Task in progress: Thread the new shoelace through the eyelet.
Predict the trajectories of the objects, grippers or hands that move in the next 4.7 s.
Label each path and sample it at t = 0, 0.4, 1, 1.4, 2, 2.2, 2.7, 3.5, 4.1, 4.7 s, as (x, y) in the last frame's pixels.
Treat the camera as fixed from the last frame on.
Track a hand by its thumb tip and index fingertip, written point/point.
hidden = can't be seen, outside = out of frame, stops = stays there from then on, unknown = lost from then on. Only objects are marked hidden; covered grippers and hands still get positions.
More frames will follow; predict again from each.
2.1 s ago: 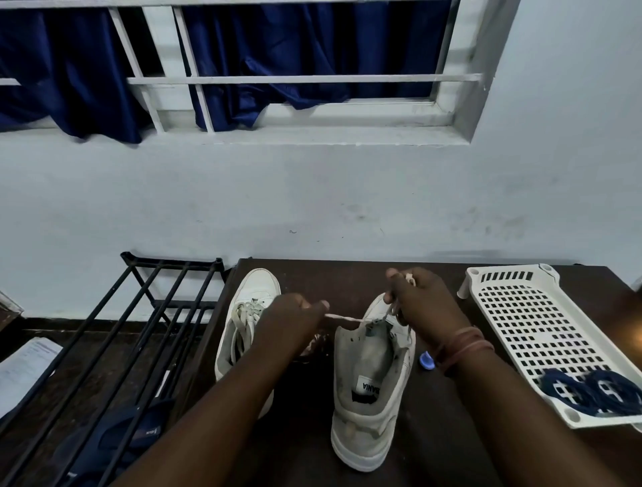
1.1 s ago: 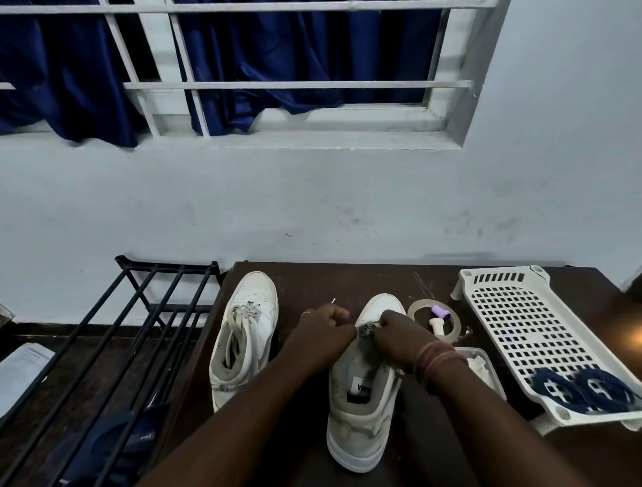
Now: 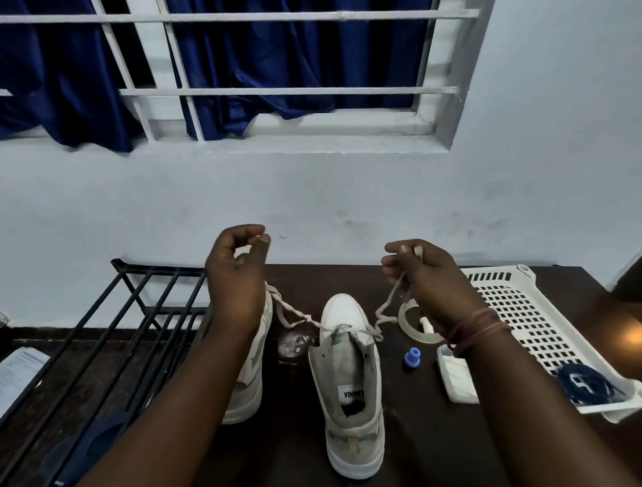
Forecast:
off-white shoelace: (331, 327) (316, 331) (303, 308) (298, 358) (293, 356) (291, 355) (288, 353) (285, 358) (286, 356) (349, 321)
left hand: (264, 235)/(262, 228) (271, 260)/(275, 248) (277, 239)/(291, 235) (337, 299)/(344, 275) (346, 317)/(354, 322) (346, 322)/(346, 325) (347, 338)/(343, 342) (346, 328)/(347, 333) (353, 334)/(355, 332) (348, 338)/(321, 322)
right hand: (402, 248)/(387, 251) (374, 278)/(367, 289) (376, 276)/(366, 283) (368, 301)/(351, 300) (364, 324)/(362, 323) (365, 330)/(365, 334) (372, 344)/(364, 343) (369, 332)/(355, 327) (356, 335)/(358, 341) (385, 300)/(384, 304)

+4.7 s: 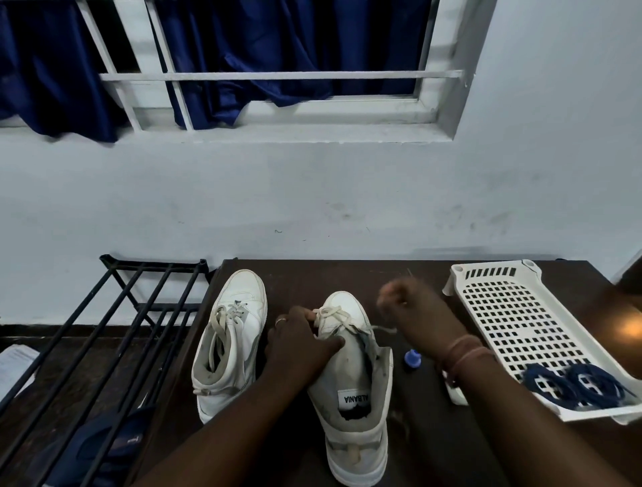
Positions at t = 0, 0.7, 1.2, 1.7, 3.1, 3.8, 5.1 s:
off-white shoelace: (346, 320) (344, 324) (355, 329) (374, 307) (343, 326) (312, 319) (342, 220)
left hand: (346, 340)/(318, 321) (335, 337)/(323, 332) (329, 336)/(322, 335) (327, 333)/(316, 337) (326, 294)/(322, 325) (295, 292)/(311, 312) (304, 56)/(325, 36)
right hand: (385, 298)/(383, 302) (372, 332)/(384, 342) (372, 318)/(376, 302) (409, 291)/(414, 312) (356, 329)/(367, 341) (360, 330)/(375, 343) outside

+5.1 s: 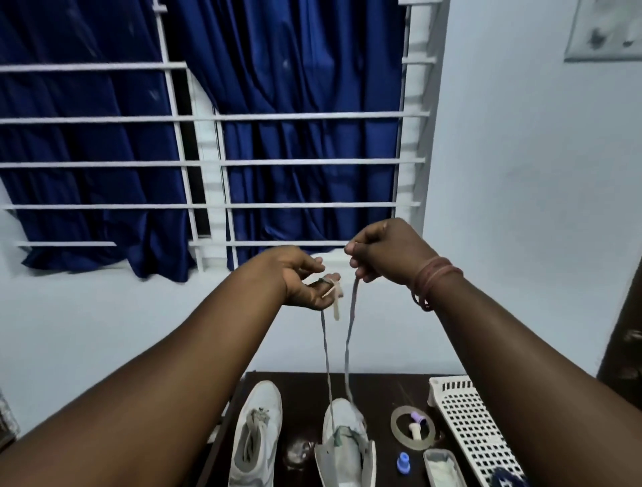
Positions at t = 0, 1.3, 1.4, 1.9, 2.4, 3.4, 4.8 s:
white sneaker: (345, 452) (345, 452) (345, 452) (345, 452) (345, 452) (345, 452) (349, 480)
off-white shoelace: (339, 351) (339, 315) (341, 312) (345, 299) (346, 293) (336, 371) (347, 430)
left hand: (321, 276)/(330, 266) (336, 196)/(341, 196) (331, 179)/(341, 183) (331, 170)/(337, 168) (342, 157)/(339, 158) (298, 269)/(305, 269) (331, 453)/(340, 452)
right hand: (354, 250)/(353, 257) (330, 173)/(331, 185) (332, 165)/(332, 172) (364, 162)/(358, 154) (355, 152)/(364, 143) (363, 259)/(356, 259) (353, 435)/(356, 450)

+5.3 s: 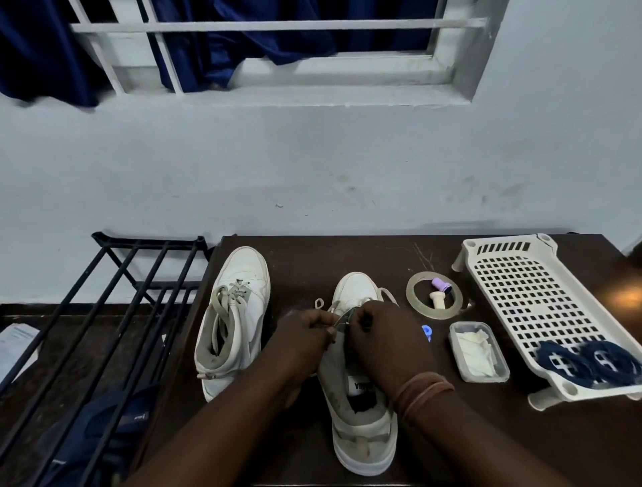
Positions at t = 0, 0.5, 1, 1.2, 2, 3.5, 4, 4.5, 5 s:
off-white shoelace: (346, 309) (338, 309) (318, 327) (322, 328) (312, 319) (313, 301) (325, 289) (348, 302) (319, 282)
left hand: (330, 335)/(349, 330) (334, 326)/(346, 328) (298, 291)/(306, 300) (327, 314)/(319, 335) (283, 247)/(292, 279) (316, 238)/(333, 225) (284, 261)/(290, 257) (347, 293)/(353, 277) (279, 251)/(299, 224)
right hand: (359, 311)/(358, 323) (360, 319)/(352, 318) (377, 325)/(388, 313) (381, 328)/(388, 313) (382, 326)/(388, 312) (324, 287)/(317, 295) (391, 263)/(395, 285) (359, 279)/(355, 276) (369, 279)/(355, 281)

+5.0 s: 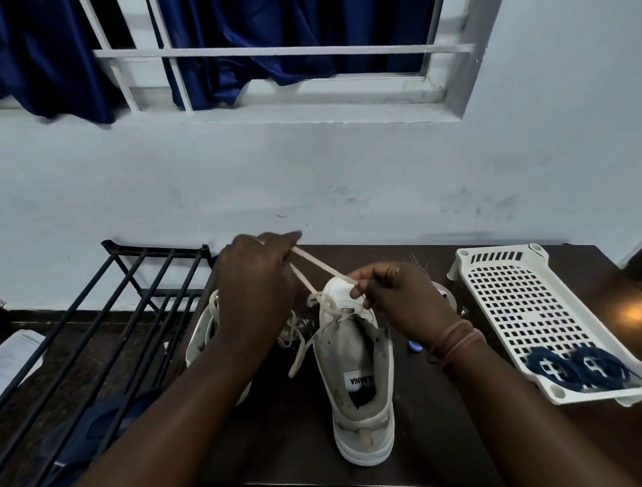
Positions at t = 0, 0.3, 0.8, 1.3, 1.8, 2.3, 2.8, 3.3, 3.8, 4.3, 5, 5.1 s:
off-white shoelace: (316, 286) (343, 297) (365, 310) (286, 329) (287, 328) (373, 315) (376, 318) (378, 310) (362, 315) (352, 316) (354, 313) (362, 312)
left hand: (278, 256)/(297, 231) (325, 303)/(351, 258) (354, 296)/(356, 303) (356, 318)/(348, 323) (361, 316)/(355, 320) (342, 326)/(320, 309) (341, 324)/(317, 316) (333, 322)/(327, 318) (330, 322)/(327, 325) (328, 319)/(315, 336) (320, 303)/(311, 318) (322, 295)/(319, 307)
right hand: (364, 283)/(350, 285) (366, 292)/(362, 291) (361, 321)/(373, 329) (369, 336)/(366, 336) (375, 332)/(364, 332) (418, 270)/(412, 273) (417, 260)/(423, 277) (417, 260)/(427, 269) (396, 315)/(393, 324) (384, 313)/(403, 325) (376, 293)/(406, 312) (370, 279)/(391, 294)

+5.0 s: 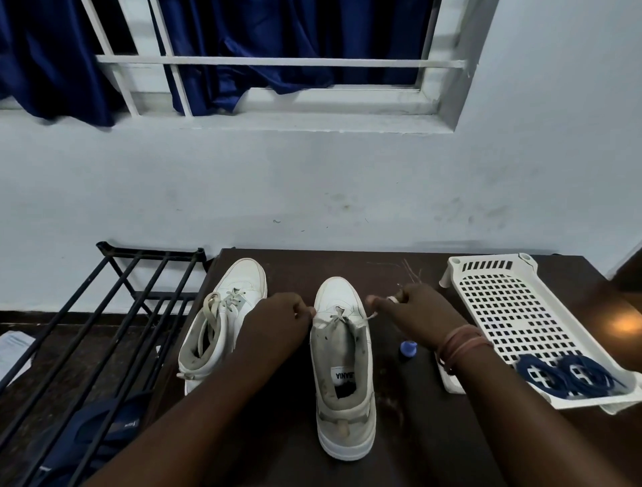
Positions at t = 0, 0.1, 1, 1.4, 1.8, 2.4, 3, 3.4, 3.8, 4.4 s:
off-white shoelace: (346, 318) (354, 317) (352, 321) (350, 318) (330, 320) (326, 324) (307, 325) (310, 314) (314, 327) (301, 343)
left hand: (313, 307)/(304, 322) (316, 299)/(312, 311) (322, 334)/(325, 336) (315, 336)/(319, 337) (326, 332)/(327, 337) (320, 332)/(332, 336) (277, 279)/(278, 279) (303, 267)/(303, 296) (321, 316)/(305, 342) (300, 297)/(296, 321)
right hand: (368, 299)/(398, 318) (363, 285)/(383, 300) (369, 314)/(367, 322) (369, 305)/(365, 309) (337, 316)/(334, 326) (336, 325)/(335, 324) (352, 336)/(365, 330) (358, 334)/(369, 327) (360, 333)/(370, 327) (345, 350)/(389, 344)

